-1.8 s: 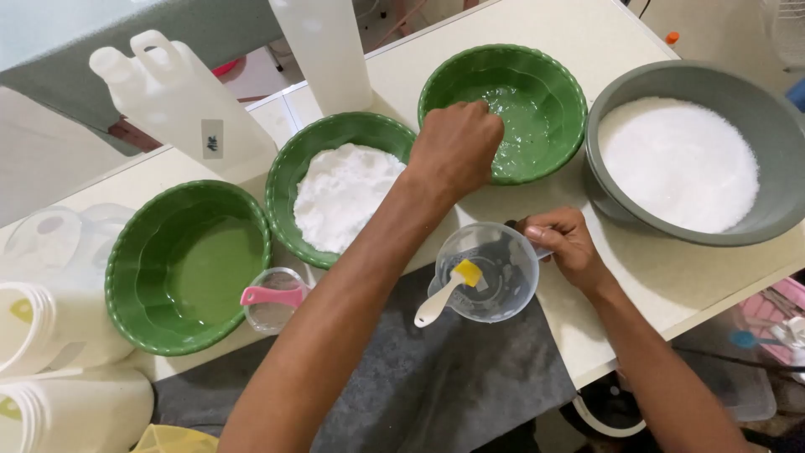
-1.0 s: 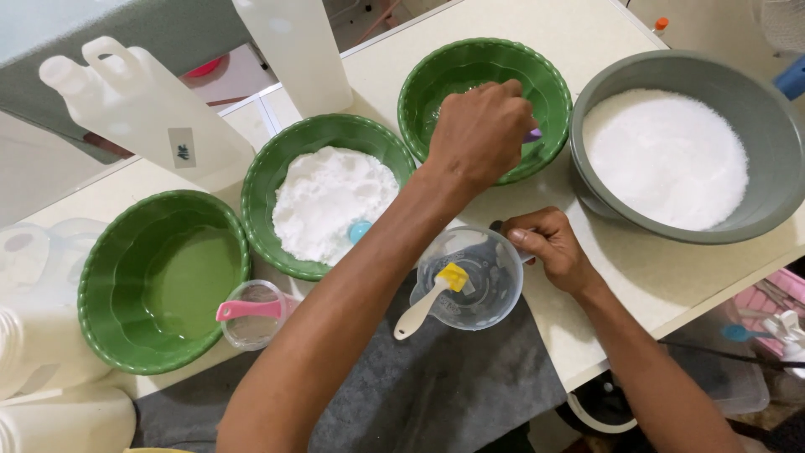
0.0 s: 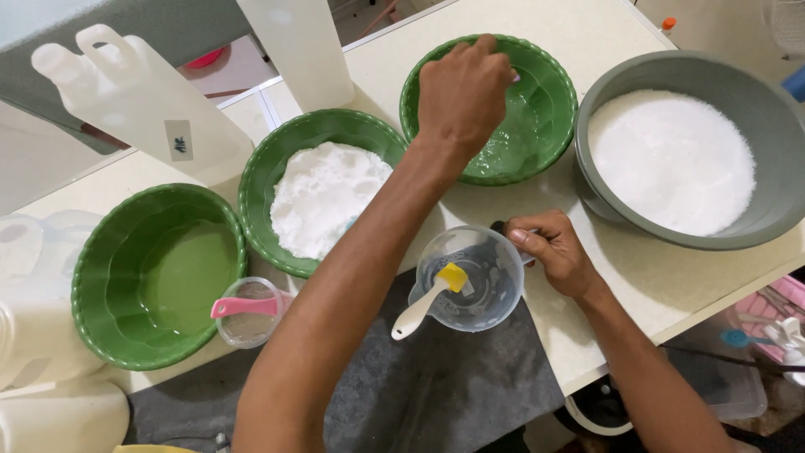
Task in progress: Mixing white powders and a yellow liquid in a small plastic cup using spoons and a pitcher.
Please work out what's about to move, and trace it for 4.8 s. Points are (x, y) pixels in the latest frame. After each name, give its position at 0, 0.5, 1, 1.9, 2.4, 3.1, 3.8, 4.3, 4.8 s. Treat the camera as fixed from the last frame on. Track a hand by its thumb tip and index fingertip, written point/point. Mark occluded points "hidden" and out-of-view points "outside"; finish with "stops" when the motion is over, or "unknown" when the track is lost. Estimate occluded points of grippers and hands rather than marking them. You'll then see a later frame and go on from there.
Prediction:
clear plastic measuring pitcher: (470, 278) (469, 279) (470, 278) (469, 276) (476, 268) (484, 238) (485, 223) (488, 224) (479, 229)
purple measuring spoon: (516, 78) (518, 89) (517, 107) (507, 135) (506, 136) (507, 140) (485, 90) (489, 232) (478, 251)
white spatula with yellow tip: (428, 299) (427, 299) (427, 299) (425, 298) (430, 289) (439, 244) (437, 217) (437, 220) (436, 224)
left hand: (515, 73)/(506, 78) (518, 78)/(493, 92) (517, 101)/(504, 104) (505, 117)/(482, 138) (498, 101)/(487, 131) (478, 99)/(479, 128) (438, 41)/(443, 74) (498, 254)/(472, 243) (479, 276)/(457, 277)
right hand: (510, 231)/(527, 260) (510, 232)/(524, 260) (509, 233)/(524, 264) (508, 234)/(537, 263) (517, 227)/(535, 260) (539, 206)/(547, 239) (542, 197)/(547, 234) (542, 215)/(549, 251) (536, 226)/(532, 248)

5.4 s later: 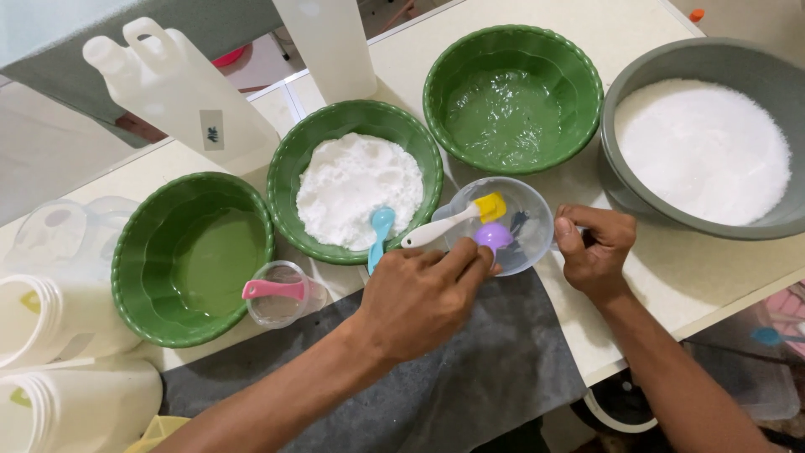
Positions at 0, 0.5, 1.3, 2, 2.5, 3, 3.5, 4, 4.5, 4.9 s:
clear plastic measuring pitcher: (501, 224) (500, 223) (501, 216) (490, 243) (490, 241) (491, 236) (492, 233) (490, 233) (491, 226) (490, 224)
purple measuring spoon: (492, 239) (502, 251) (499, 164) (512, 116) (521, 131) (524, 131) (500, 123) (494, 137) (505, 112) (503, 139)
white spatula with yellow tip: (453, 221) (453, 221) (458, 206) (445, 243) (444, 242) (445, 237) (446, 236) (445, 235) (445, 228) (444, 225)
left hand: (473, 256)/(480, 259) (513, 279)/(488, 271) (444, 126)/(448, 170) (506, 101)/(495, 119) (512, 107)/(505, 136) (491, 97)/(493, 120) (479, 91)/(483, 119) (471, 104)/(474, 128) (463, 81)/(465, 103) (456, 102)/(464, 122)
right hand: (559, 213)/(560, 247) (560, 214)/(552, 239) (561, 193)/(559, 234) (544, 221)/(550, 251) (546, 216)/(551, 250) (547, 211)/(551, 245) stops

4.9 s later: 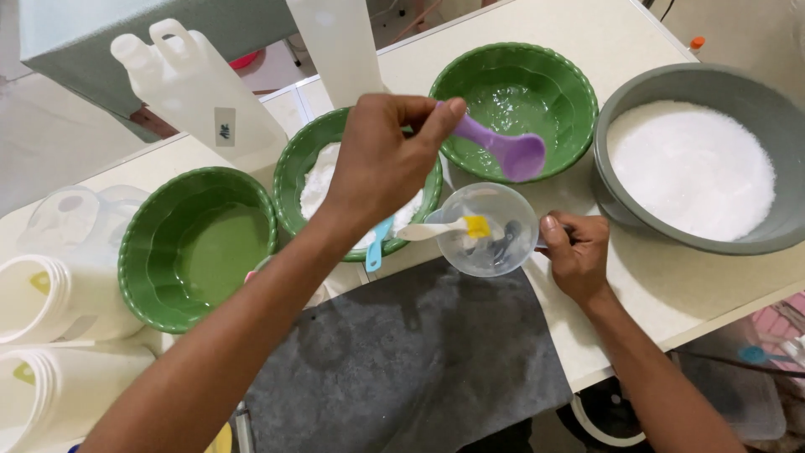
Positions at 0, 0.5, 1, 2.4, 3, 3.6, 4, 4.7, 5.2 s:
clear plastic measuring pitcher: (487, 229) (486, 236) (485, 238) (486, 236) (486, 240) (521, 249) (423, 310) (388, 324) (367, 333)
purple measuring spoon: (501, 146) (479, 258) (485, 256) (486, 213) (487, 177) (488, 155) stops
white spatula with yellow tip: (443, 228) (442, 228) (443, 230) (450, 229) (442, 239) (410, 295) (384, 338) (351, 350) (330, 358)
left hand: (458, 109)/(465, 129) (483, 292)/(465, 278) (491, 290)/(472, 276) (447, 193)/(451, 214) (524, 156)/(483, 154) (440, 319)/(412, 271) outside (344, 356)/(365, 331) (380, 264)/(367, 239)
right hand: (543, 214)/(542, 255) (546, 237)/(545, 264) (545, 238)/(544, 260) (545, 222)/(544, 258) (544, 221)/(546, 259) (548, 227)/(563, 259) (453, 268)/(469, 292) (377, 298)/(408, 307) (397, 279)/(406, 302)

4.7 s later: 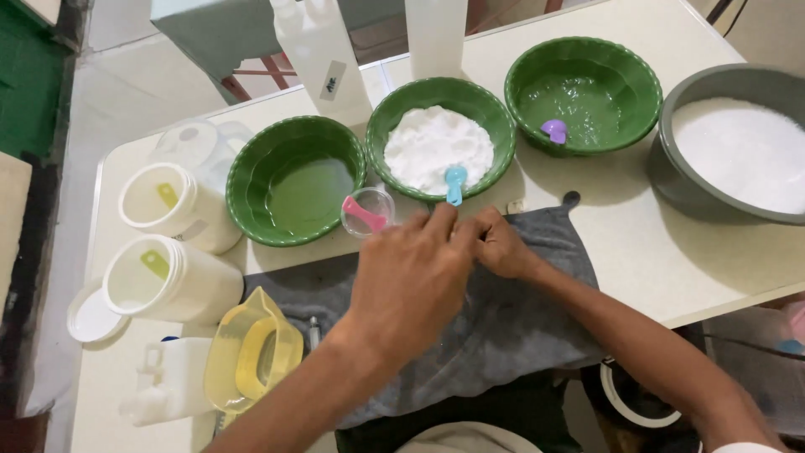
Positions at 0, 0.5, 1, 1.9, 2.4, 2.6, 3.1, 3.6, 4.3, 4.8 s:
clear plastic measuring pitcher: (453, 266) (430, 275) (425, 275) (439, 265) (439, 262) (438, 261) (439, 262) (438, 260) (439, 259) (445, 249)
light blue measuring spoon: (454, 184) (454, 180) (455, 166) (415, 149) (419, 157) (425, 162) (432, 168) (434, 169) (436, 165) (431, 152)
white spatula with yellow tip: (416, 285) (394, 293) (392, 295) (405, 284) (405, 279) (404, 278) (405, 279) (405, 277) (404, 277) (410, 266)
left hand: (443, 254)/(465, 234) (458, 206)/(447, 186) (439, 171)/(436, 168) (393, 129)/(392, 133) (396, 131)/(395, 140) (400, 136)/(401, 144) (407, 145)/(407, 156) (400, 147)/(401, 169) (407, 145)/(408, 166) (395, 136)/(401, 155)
right hand: (451, 236)/(475, 250) (464, 229)/(468, 253) (460, 230)/(473, 260) (473, 222)/(490, 251) (473, 220)/(492, 249) (472, 217)/(490, 248) (475, 219)/(489, 249) (471, 216)/(492, 247) (474, 216)/(488, 247) (481, 207)/(499, 238)

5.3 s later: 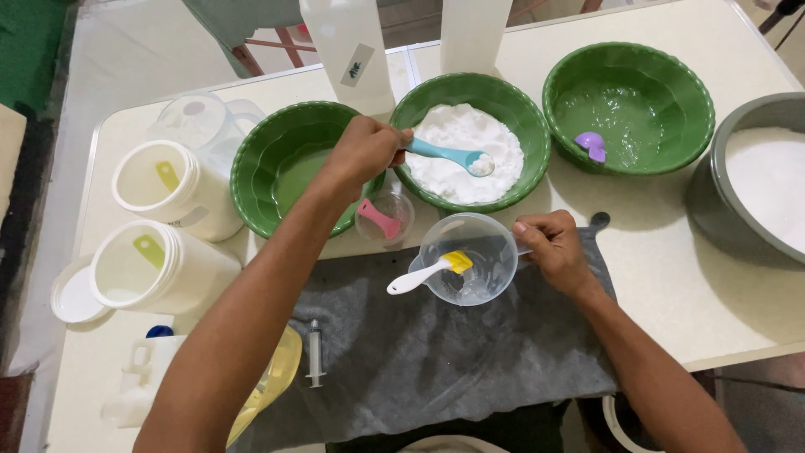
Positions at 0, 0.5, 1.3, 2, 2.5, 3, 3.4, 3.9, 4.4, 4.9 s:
light blue measuring spoon: (450, 155) (449, 177) (446, 256) (477, 279) (467, 266) (467, 287) (472, 153) (481, 150) (469, 134) (469, 149)
white spatula with yellow tip: (428, 272) (430, 263) (432, 261) (425, 271) (448, 252) (426, 269) stops
left hand: (408, 138)/(410, 158) (400, 151)/(400, 184) (412, 227)/(410, 244) (458, 307)/(462, 302) (444, 260)/(436, 259) (439, 316)/(457, 307) (456, 136)/(444, 141) (452, 124)/(452, 142) (447, 109)/(442, 119) (450, 125)/(445, 125)
right hand: (512, 222)/(523, 259) (519, 220)/(528, 256) (518, 238)/(521, 266) (520, 243)/(533, 271) (521, 243)/(527, 271) (521, 240)/(528, 268) (519, 239)/(527, 268) stops

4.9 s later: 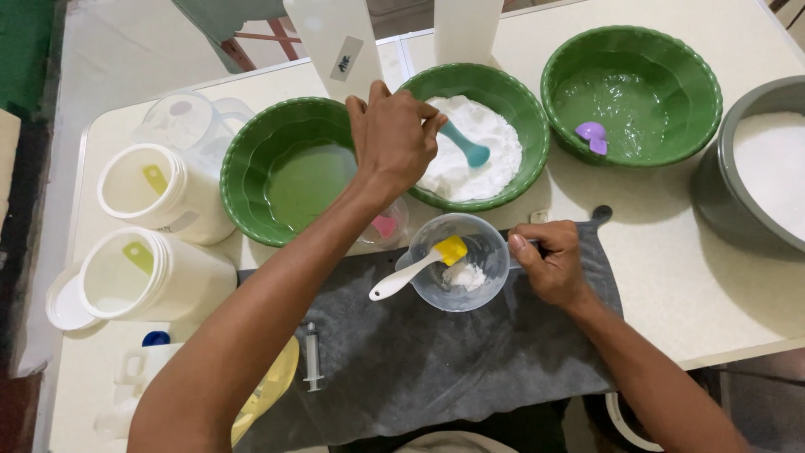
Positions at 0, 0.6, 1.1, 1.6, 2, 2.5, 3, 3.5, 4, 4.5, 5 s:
clear plastic measuring pitcher: (459, 262) (459, 266) (460, 265) (459, 265) (460, 263) (460, 263) (459, 261) (459, 257) (460, 259) (463, 260) (465, 282)
light blue measuring spoon: (464, 143) (494, 149) (472, 136) (457, 121) (462, 140) (444, 135) (444, 136) (444, 148) (446, 222) (468, 276) (452, 176)
white spatula with yellow tip: (418, 268) (418, 273) (420, 271) (418, 269) (419, 267) (418, 267) (418, 267) (418, 263) (418, 263) (406, 277) (423, 290)
left hand: (444, 119)/(439, 119) (463, 159)/(460, 163) (461, 113)/(449, 123) (452, 104)/(429, 108) (439, 118)/(432, 132) (426, 111)/(421, 116) (417, 114)/(412, 136) (394, 129)/(401, 138) (407, 206)/(401, 213) (454, 285)/(442, 299) (425, 157)/(409, 163)
right hand: (511, 237)/(524, 266) (514, 237)/(522, 265) (514, 240)/(527, 267) (513, 240)/(528, 268) (514, 233)/(523, 266) (512, 233)/(520, 266) (512, 232)/(521, 264) (512, 225)/(523, 260) (513, 230)/(531, 261) (514, 238)/(521, 266) (518, 253)/(524, 277)

